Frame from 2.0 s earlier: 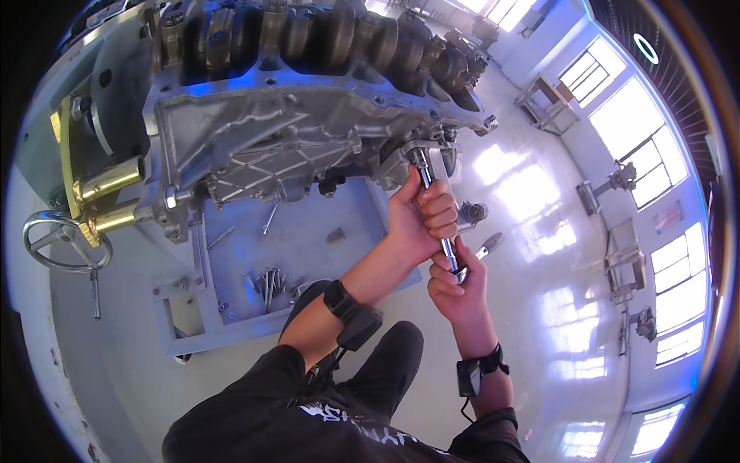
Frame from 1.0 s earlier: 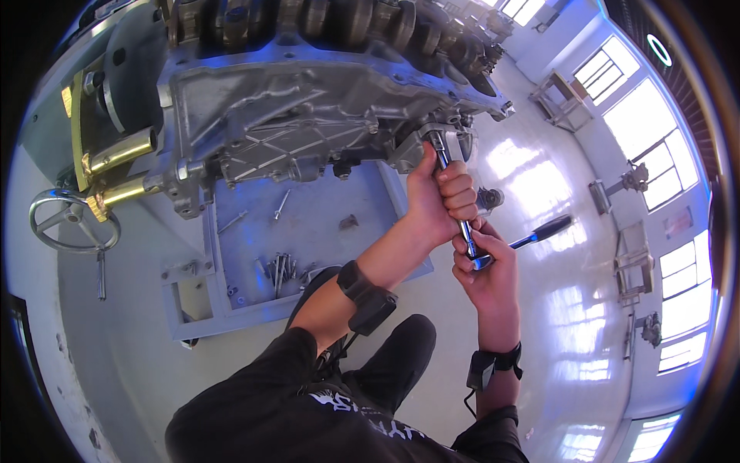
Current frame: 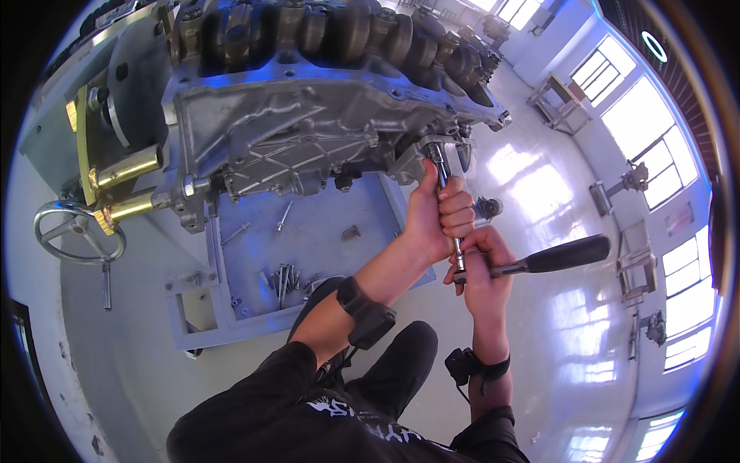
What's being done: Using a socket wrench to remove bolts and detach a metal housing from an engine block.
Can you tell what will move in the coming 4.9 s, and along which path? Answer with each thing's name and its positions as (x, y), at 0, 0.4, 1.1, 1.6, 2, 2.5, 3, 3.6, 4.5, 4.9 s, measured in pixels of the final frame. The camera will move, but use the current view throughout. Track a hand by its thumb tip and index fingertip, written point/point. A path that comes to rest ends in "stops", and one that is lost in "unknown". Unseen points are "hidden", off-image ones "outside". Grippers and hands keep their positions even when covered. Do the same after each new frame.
ratchet socket wrench with extension and black grip: (472, 273) (469, 267) (472, 275) (466, 270) (436, 288) (469, 269) (419, 287) (473, 262) (479, 261) (473, 264)
right hand: (469, 248)/(465, 242) (468, 246)/(459, 244) (474, 250)/(472, 246) (474, 241)/(466, 233) (437, 260)/(444, 230) (471, 236)/(463, 231) (445, 260)/(443, 239) (482, 226)/(470, 232) (472, 246)/(472, 252) (509, 244)/(492, 267)

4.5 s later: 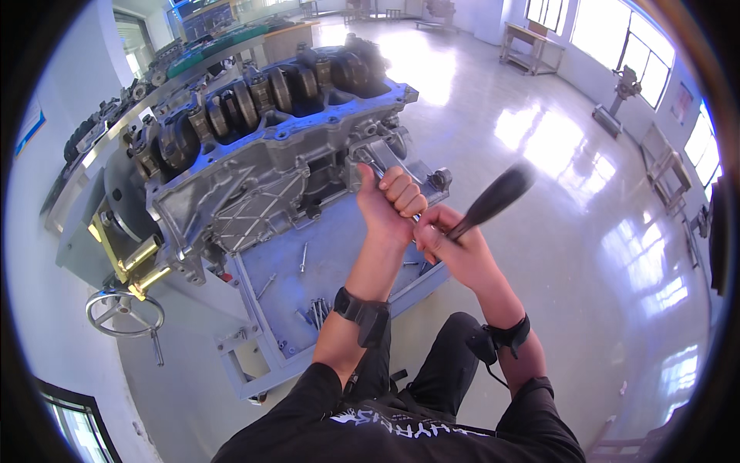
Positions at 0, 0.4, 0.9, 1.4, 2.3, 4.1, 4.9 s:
ratchet socket wrench with extension and black grip: (445, 235) (437, 239) (413, 265) (439, 238) (443, 237) (420, 264) (420, 228)
left hand: (358, 155)/(383, 185) (355, 154)/(375, 185) (362, 145)/(377, 181) (367, 146)/(375, 182) (357, 155)/(378, 183) (374, 184)/(384, 178) (363, 188)/(360, 170)
right hand: (425, 224)/(430, 229) (460, 207)/(453, 235) (425, 255)/(432, 254) (457, 190)/(453, 218) (458, 185)/(448, 218) (404, 249)/(423, 251) (408, 241)/(420, 249)

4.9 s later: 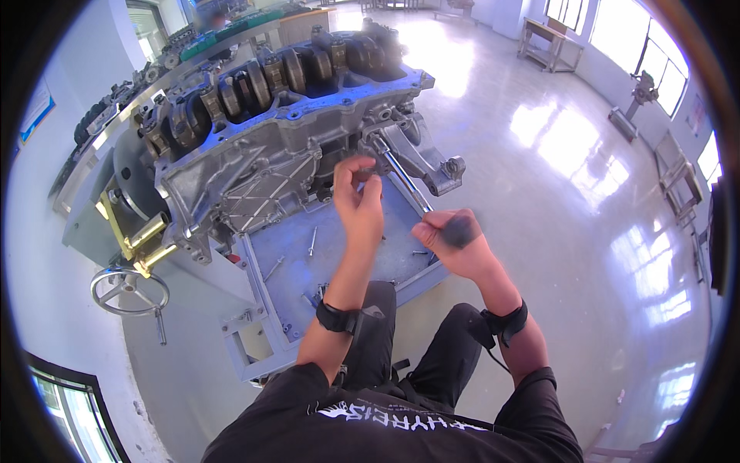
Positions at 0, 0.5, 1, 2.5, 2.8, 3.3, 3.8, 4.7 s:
ratchet socket wrench with extension and black grip: (432, 215) (448, 231) (455, 231) (455, 233) (435, 254) (442, 240) (459, 222) (449, 238)
left hand: (377, 172)/(375, 154) (399, 170)/(417, 172) (388, 147)/(402, 165) (378, 144)/(398, 171) (387, 149)/(406, 165) (378, 152)/(392, 176) (387, 148)/(412, 154) (381, 148)/(399, 158)
right hand: (419, 228)/(431, 237) (467, 186)/(455, 201) (438, 207)/(445, 205) (451, 204)/(437, 223) (443, 228)/(444, 210) (447, 198)/(428, 237) (445, 211)/(447, 198) (448, 205)/(430, 198)

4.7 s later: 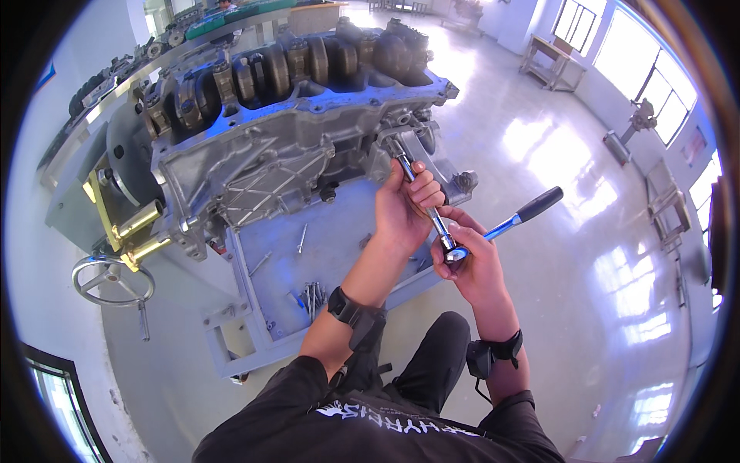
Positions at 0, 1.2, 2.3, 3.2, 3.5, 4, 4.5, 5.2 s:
ratchet socket wrench with extension and black grip: (456, 251) (464, 298) (464, 336) (447, 343) (447, 340) (463, 336) (456, 339) (478, 327)
cast aluminium housing bracket: (424, 159) (424, 159) (424, 159) (416, 159) (415, 161) (517, 186) (463, 224) (384, 303)
left hand: (393, 153)/(412, 166) (399, 181)/(414, 188) (401, 188)/(412, 191) (445, 166)/(445, 164) (448, 169)/(447, 165) (547, 231)/(550, 200) (477, 262)/(483, 242) (385, 330)/(387, 309)
right hand: (458, 218)/(439, 209) (458, 282)/(446, 261) (461, 321)/(454, 307) (445, 331)/(440, 322) (447, 327)/(441, 317) (445, 326)/(441, 315) (453, 328)/(447, 318) (478, 315)/(473, 315)

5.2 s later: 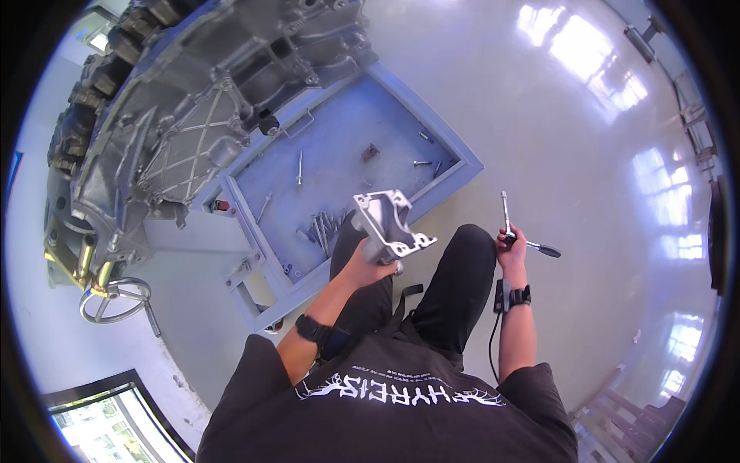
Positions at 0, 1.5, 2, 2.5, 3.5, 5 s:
ratchet socket wrench with extension and black grip: (512, 237) hidden hidden hidden hidden (506, 292)
cast aluminium housing bracket: (390, 227) (342, 229) (356, 225) (313, 199) (392, 132) (356, 54)
left hand: (396, 259)/(395, 233) (365, 256)/(367, 230) (354, 254)/(354, 224) (359, 218)/(342, 175) (389, 225)/(389, 194) (390, 231)/(390, 218)
right hand: (511, 223)/(505, 222) (379, 188)/(369, 185) (383, 195)/(381, 194) (382, 195)/(375, 195) (436, 127)/(425, 144) (412, 46)/(408, 64)

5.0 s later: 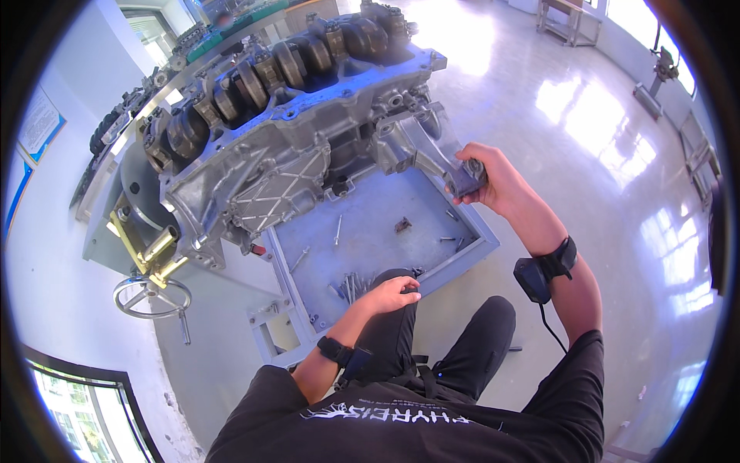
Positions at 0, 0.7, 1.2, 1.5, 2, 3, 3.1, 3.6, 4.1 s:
left hand: (419, 292)/(418, 282) (419, 293)/(417, 283) (421, 292)/(418, 283) (418, 292)/(417, 282) (421, 294)/(417, 284) (422, 294)/(420, 284) (423, 294)/(420, 284) (424, 293)/(422, 283) (400, 227)/(382, 185)
right hand: (460, 146)/(455, 159) (455, 141)/(448, 155) (459, 141)/(455, 154) (463, 143)/(459, 156) (462, 139)/(457, 153) (465, 141)/(459, 156) (464, 140)/(457, 156) (460, 132)/(454, 148) (460, 128)/(453, 145)

